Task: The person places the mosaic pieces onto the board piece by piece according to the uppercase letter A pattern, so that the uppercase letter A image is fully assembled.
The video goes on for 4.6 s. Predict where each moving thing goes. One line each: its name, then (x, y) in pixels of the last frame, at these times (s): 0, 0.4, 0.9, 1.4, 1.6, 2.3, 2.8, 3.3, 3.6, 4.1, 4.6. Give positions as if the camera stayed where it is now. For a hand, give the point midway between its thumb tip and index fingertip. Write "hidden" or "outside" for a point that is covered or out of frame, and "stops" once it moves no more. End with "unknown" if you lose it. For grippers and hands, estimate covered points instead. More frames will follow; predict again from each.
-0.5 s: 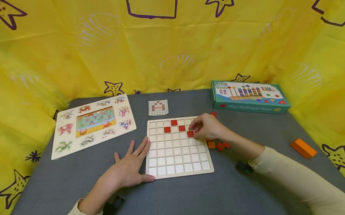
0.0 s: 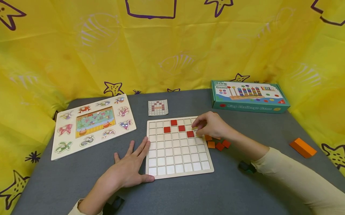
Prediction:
red square mosaic tile: hidden hidden (212, 121) (211, 121) (212, 121) (210, 121) (211, 122) (210, 122) (208, 122) (204, 123) (197, 124)
right hand: (193, 132) (198, 129) (205, 125) (209, 122) (210, 123) (209, 123) (210, 122) (210, 123) (208, 123) (203, 124) (195, 126)

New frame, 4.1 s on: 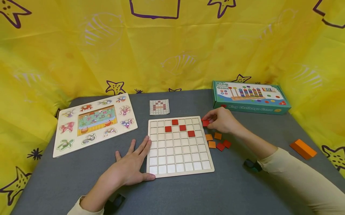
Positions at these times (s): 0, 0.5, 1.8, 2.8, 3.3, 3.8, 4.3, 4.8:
red square mosaic tile: (205, 123) (198, 124) (179, 128) (162, 135) stops
right hand: (204, 124) (197, 126) (178, 131) (162, 136) (160, 137) (160, 138) (161, 138) (166, 134)

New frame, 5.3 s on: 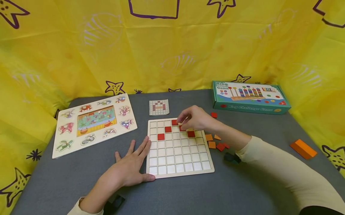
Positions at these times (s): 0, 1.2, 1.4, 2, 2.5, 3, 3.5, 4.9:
red square mosaic tile: (204, 120) (204, 120) (205, 120) (204, 120) (205, 120) (204, 122) (204, 124) (198, 135)
right hand: (178, 127) (204, 119) (203, 121) (203, 121) (204, 121) (204, 122) (203, 125) (197, 137)

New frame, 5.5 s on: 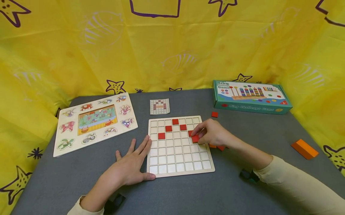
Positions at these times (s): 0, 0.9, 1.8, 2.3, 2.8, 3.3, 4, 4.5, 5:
right hand: (194, 141) (193, 143) (192, 143) (198, 132) (206, 121) (213, 116) stops

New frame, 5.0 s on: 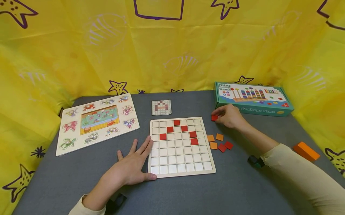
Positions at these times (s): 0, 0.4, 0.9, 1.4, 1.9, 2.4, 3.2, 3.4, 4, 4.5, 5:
red square mosaic tile: (214, 118) (210, 120) (204, 123) (199, 128) (193, 131) (186, 136) (172, 142) (169, 142) (164, 143) stops
right hand: (213, 118) (209, 121) (202, 124) (196, 129) (191, 133) (183, 138) (170, 144) (167, 144) (163, 146) stops

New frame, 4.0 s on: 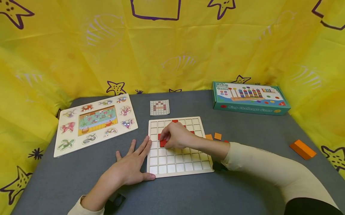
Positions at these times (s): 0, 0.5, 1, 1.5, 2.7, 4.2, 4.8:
red square mosaic tile: (226, 142) (226, 142) (226, 142) (226, 142) (226, 142) (228, 144) (218, 141)
right hand: (161, 146) (160, 146) (159, 146) (163, 144) (200, 138) (226, 146) (216, 142)

